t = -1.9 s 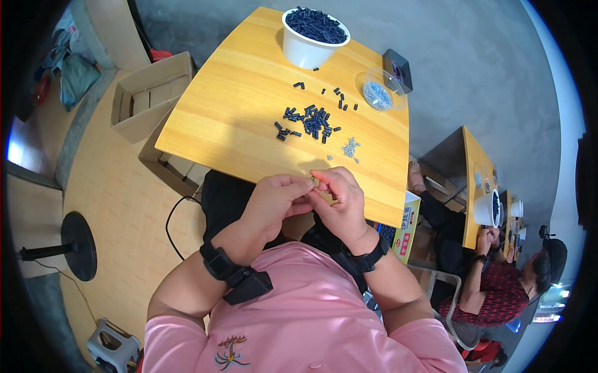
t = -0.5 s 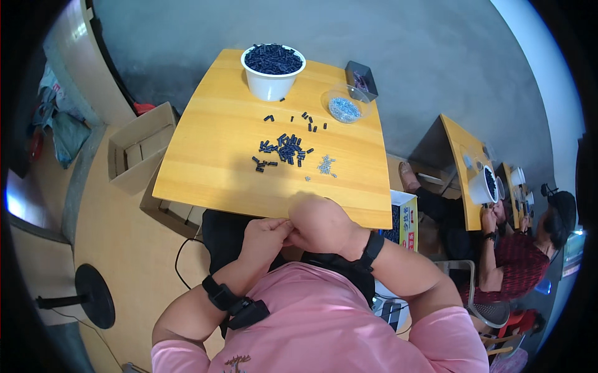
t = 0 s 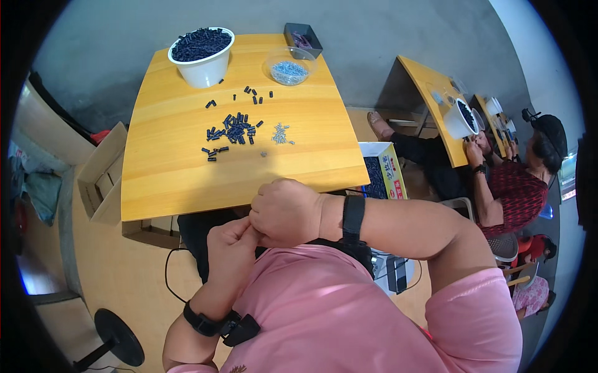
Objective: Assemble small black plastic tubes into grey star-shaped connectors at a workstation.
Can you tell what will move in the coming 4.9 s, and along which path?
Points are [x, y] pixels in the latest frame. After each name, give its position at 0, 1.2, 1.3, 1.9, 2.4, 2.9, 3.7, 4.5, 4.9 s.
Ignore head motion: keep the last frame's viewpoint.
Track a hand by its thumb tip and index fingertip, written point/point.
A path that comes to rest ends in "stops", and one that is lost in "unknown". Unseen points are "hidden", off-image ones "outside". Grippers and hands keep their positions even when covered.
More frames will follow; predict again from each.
black plastic tube: [260, 123] [260, 123] [260, 123] [260, 123] [260, 123] [262, 126] [255, 181] [262, 187] [254, 189]
left hand: [257, 223]/[267, 220] [138, 200]/[135, 193] [146, 195]/[145, 188] [212, 177]/[215, 171] [211, 179]/[212, 173] [213, 178]/[216, 172] [251, 186]/[251, 177] [260, 191]/[263, 185] [253, 192]/[257, 188]
right hand: [264, 237]/[276, 223] [260, 215]/[265, 210] [260, 216]/[265, 211] [273, 172]/[279, 170] [272, 127]/[272, 127] [269, 127]/[267, 125] [270, 174]/[265, 167] [270, 196]/[263, 181] [271, 189]/[267, 178]

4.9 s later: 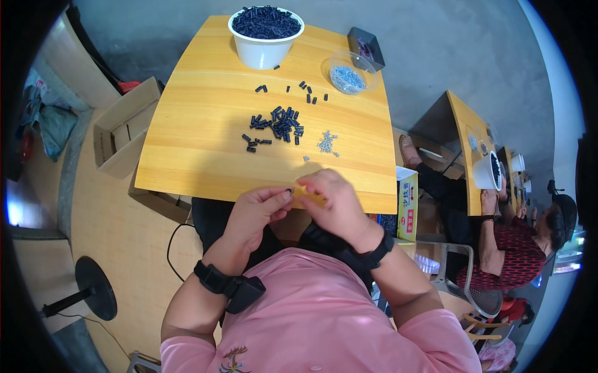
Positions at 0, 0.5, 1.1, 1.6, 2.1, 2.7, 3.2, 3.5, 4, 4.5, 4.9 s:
black plastic tube: [289, 191] [271, 170] [274, 171] [271, 174] [271, 172] [273, 172] [273, 172] [274, 172] [280, 176] [300, 188] [303, 195]
tiny grey metal spring: hidden hidden hidden hidden hidden hidden hidden [307, 152] [310, 162] [305, 185] hidden
left hand: [287, 194]/[291, 191] [269, 171]/[273, 167] [271, 174]/[276, 170] [268, 176]/[274, 172] [269, 175]/[274, 170] [270, 175]/[275, 171] [270, 175]/[275, 171] [270, 175]/[276, 171] [278, 180]/[281, 173] [298, 194]/[299, 184] [298, 199]/[299, 193]
right hand: [307, 196]/[306, 184] [317, 159]/[319, 158] [312, 155]/[313, 155] [338, 151]/[339, 150] [329, 153]/[329, 151] [314, 153]/[314, 152] [315, 154]/[314, 152] [316, 156]/[316, 153] [318, 163]/[319, 161] [316, 189]/[317, 184] [312, 199]/[314, 193]

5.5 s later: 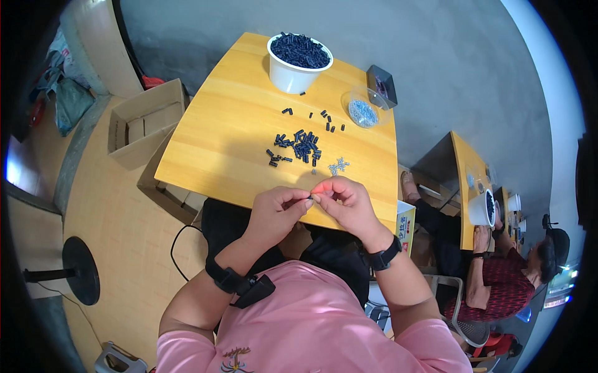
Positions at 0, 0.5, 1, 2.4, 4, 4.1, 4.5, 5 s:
black plastic tube: [309, 197] [309, 195] [303, 198] [288, 186] [314, 202] stops
thin black plastic pin: [310, 115] [310, 115] [310, 115] hidden [318, 196] stops
left hand: [307, 203]/[307, 198] [303, 195]/[309, 197] [297, 195]/[303, 198] [285, 188]/[290, 186] [311, 203]/[313, 201] stops
right hand: [317, 198]/[315, 194] [311, 204]/[311, 188] [303, 206]/[306, 194] [314, 121]/[316, 122] [322, 197]/[321, 189] stops

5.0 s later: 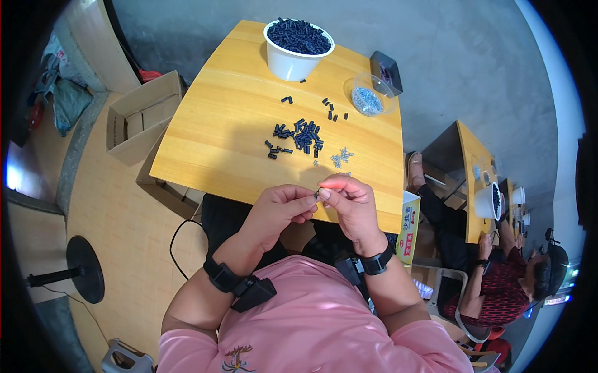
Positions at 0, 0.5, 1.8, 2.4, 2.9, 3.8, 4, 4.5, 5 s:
black plastic tube: [316, 196] [316, 194] [321, 205] hidden hidden hidden [271, 211] hidden hidden
left hand: [312, 198]/[316, 198] [313, 197]/[316, 199] [314, 204]/[322, 206] [312, 224]/[315, 227] [294, 239]/[301, 241] [260, 208]/[271, 212] [255, 199]/[272, 211] [270, 213]/[280, 216] [175, 217]/[183, 216]
right hand: [322, 194]/[322, 185] [321, 195]/[321, 185] [317, 214]/[321, 194] [304, 236]/[320, 228] [291, 249]/[308, 241] [267, 224]/[272, 210] [272, 223]/[278, 211] [275, 223]/[277, 214] [277, 217]/[273, 206]

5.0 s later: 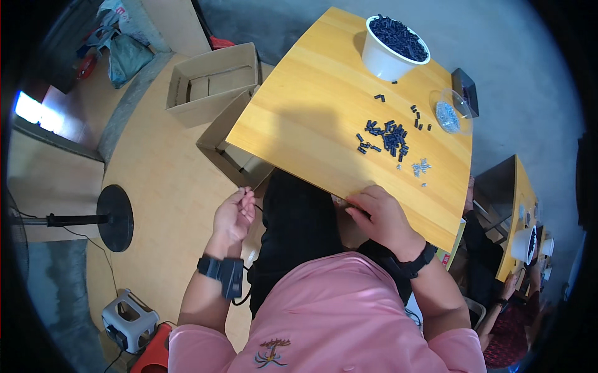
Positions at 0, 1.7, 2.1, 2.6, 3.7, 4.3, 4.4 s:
black plastic tube: [376, 148] [374, 149] [381, 163] [386, 189] [390, 194] [394, 197] [392, 199]
left hand: [237, 188]/[246, 189] [337, 163]/[341, 159] [349, 167]/[353, 163] [376, 182]/[379, 179] [391, 199]/[394, 186] stops
right hand: [354, 212]/[352, 200] [379, 155]/[380, 155] [384, 171]/[388, 169] [387, 197]/[390, 188] [392, 205]/[397, 199] [394, 208]/[399, 197] [392, 212]/[399, 197]

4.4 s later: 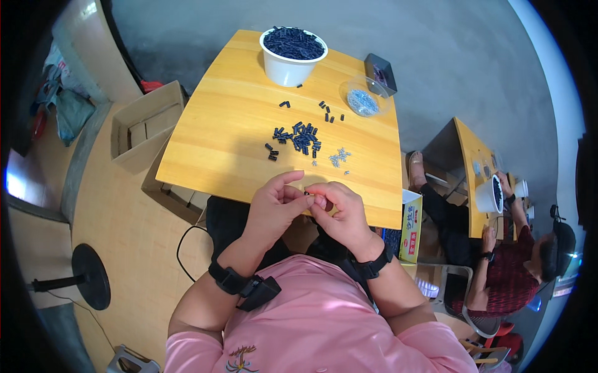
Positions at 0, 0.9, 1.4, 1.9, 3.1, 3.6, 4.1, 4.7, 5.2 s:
black plastic tube: [306, 193] [288, 167] [288, 171] [288, 170] [288, 171] [289, 172] [305, 185] [319, 194] [312, 192]
tiny grey metal spring: hidden hidden hidden hidden [331, 177] [328, 176] [326, 174] [319, 190] hidden
left hand: [309, 197]/[306, 178] [286, 170]/[289, 167] [287, 175]/[289, 172] [286, 174]/[290, 171] [287, 174]/[290, 172] [287, 177]/[290, 173] [303, 191]/[306, 185] [318, 202]/[319, 194] [313, 198]/[314, 191]
right hand: [313, 205]/[313, 190] [350, 181]/[352, 180] [344, 165]/[346, 167] [343, 167]/[345, 168] [337, 179]/[338, 178] [336, 176]/[339, 176] [330, 178]/[326, 172] [324, 192]/[321, 189] [318, 191]/[318, 188]

